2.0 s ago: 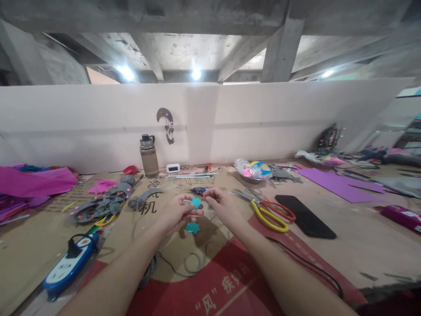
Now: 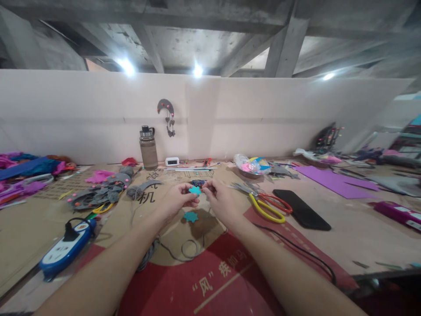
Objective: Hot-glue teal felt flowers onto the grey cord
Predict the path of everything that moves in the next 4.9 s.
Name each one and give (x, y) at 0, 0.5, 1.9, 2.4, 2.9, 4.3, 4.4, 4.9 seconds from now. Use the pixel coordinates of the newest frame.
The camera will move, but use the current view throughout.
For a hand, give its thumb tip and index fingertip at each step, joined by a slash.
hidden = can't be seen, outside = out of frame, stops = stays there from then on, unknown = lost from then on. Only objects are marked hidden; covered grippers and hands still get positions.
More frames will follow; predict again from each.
teal felt flower: (195, 190) (194, 191) (181, 185) (179, 184) (169, 180) stops
blue hot glue gun: (198, 183) (198, 183) (208, 174) (210, 166) (201, 173) (195, 177) stops
left hand: (200, 194)/(197, 192) (199, 191)/(198, 192) (186, 186)/(183, 187) (185, 185)/(181, 187) (174, 180)/(170, 182) (177, 179)/(173, 181) stops
right hand: (205, 189)/(203, 189) (203, 190)/(201, 192) (212, 184)/(210, 182) (210, 177)/(211, 171) (201, 184)/(199, 175) (198, 188)/(196, 180) stops

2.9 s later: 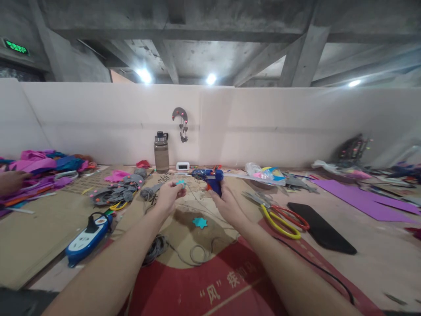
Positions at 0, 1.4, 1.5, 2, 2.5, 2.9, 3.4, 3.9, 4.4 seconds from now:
teal felt flower: (181, 183) (183, 183) (183, 183) (184, 183) (192, 187) (195, 187) (198, 189) (202, 192) (202, 192)
blue hot glue gun: (212, 178) (207, 182) (207, 182) (208, 182) (218, 188) (217, 191) hidden hidden hidden
left hand: (186, 184)/(182, 185) (189, 183)/(185, 184) (189, 182)/(185, 184) (190, 183)/(186, 185) (196, 188)/(192, 190) (201, 188)/(196, 190) (204, 190)/(200, 192) (208, 193)/(205, 193) (208, 193)/(207, 193)
right hand: (212, 189)/(210, 180) (209, 194)/(207, 185) (209, 193)/(208, 184) (210, 193)/(209, 183) (218, 194)/(219, 199) (220, 191)/(222, 189) (207, 191)/(206, 192) stops

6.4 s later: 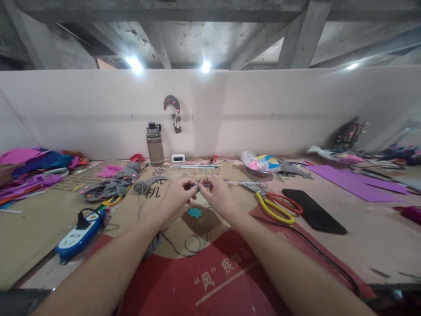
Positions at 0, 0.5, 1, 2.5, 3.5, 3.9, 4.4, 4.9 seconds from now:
teal felt flower: (197, 185) (195, 185) (196, 188) (198, 186) (197, 186) (197, 186) (187, 179) (179, 167)
left hand: (198, 187)/(200, 189) (200, 188)/(200, 190) (199, 184)/(198, 188) (199, 184)/(201, 187) (202, 185)/(203, 187) (201, 185)/(202, 190) (192, 178)/(193, 178) (177, 165)/(176, 164)
right hand: (201, 185)/(201, 187) (202, 184)/(202, 187) (201, 185)/(200, 185) (202, 181)/(203, 187) (202, 180)/(202, 189) (202, 179)/(205, 192) (194, 188)/(193, 196) (190, 193)/(190, 202)

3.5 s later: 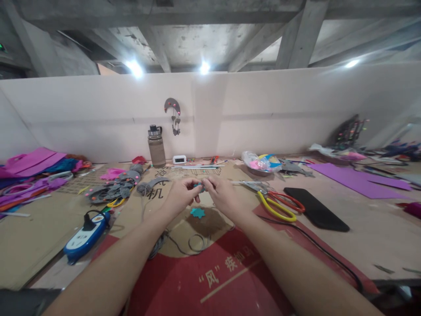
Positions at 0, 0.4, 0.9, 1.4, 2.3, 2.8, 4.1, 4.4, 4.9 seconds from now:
teal felt flower: (199, 186) (199, 186) (189, 180) (181, 168) (187, 174) (182, 173) stops
blue hot glue gun: hidden hidden (220, 184) (220, 184) (216, 181) (209, 166) (205, 170) stops
left hand: (204, 185)/(205, 188) (203, 185)/(204, 190) (194, 178)/(195, 178) (180, 167)/(178, 166) (186, 171)/(185, 171) (183, 171)/(181, 171) stops
right hand: (204, 180)/(204, 189) (204, 179)/(207, 192) (197, 188)/(195, 196) (192, 193)/(193, 202) (221, 190)/(221, 188) (208, 180)/(207, 171) (203, 181)/(203, 172) stops

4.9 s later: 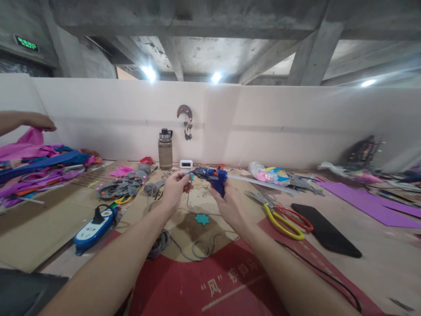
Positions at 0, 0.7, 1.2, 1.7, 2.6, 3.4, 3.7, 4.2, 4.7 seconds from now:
teal felt flower: (191, 176) (192, 176) (191, 177) (192, 177) (191, 176) (191, 176) (192, 177) (199, 183) (203, 185)
blue hot glue gun: (215, 177) (215, 177) (215, 177) (215, 178) (215, 177) (216, 178) (218, 176) (218, 187) hidden
left hand: (192, 174)/(189, 176) (192, 175)/(190, 176) (192, 174)/(189, 175) (192, 174)/(189, 175) (192, 173)/(189, 175) (192, 173)/(189, 175) (193, 175)/(190, 177) (201, 183)/(201, 183) (203, 187)/(203, 184)
right hand: (212, 187)/(213, 177) (212, 187)/(213, 179) (213, 187)/(213, 177) (213, 187)/(213, 177) (213, 187)/(212, 177) (213, 187)/(213, 178) (214, 186)/(214, 178) (220, 193)/(223, 194) (203, 187)/(209, 182)

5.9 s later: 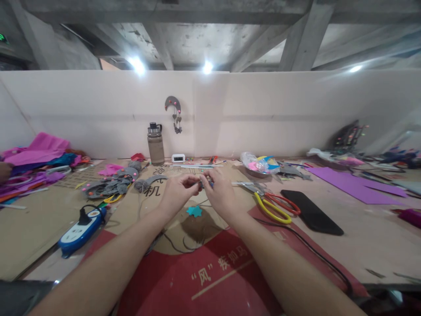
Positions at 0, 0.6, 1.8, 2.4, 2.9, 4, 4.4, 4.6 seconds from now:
left hand: (202, 184)/(203, 183) (198, 182)/(200, 182) (199, 179)/(197, 182) (200, 180)/(201, 181) (198, 179)/(197, 187) (192, 173)/(194, 185) (198, 178)/(197, 184) (196, 177)/(196, 183)

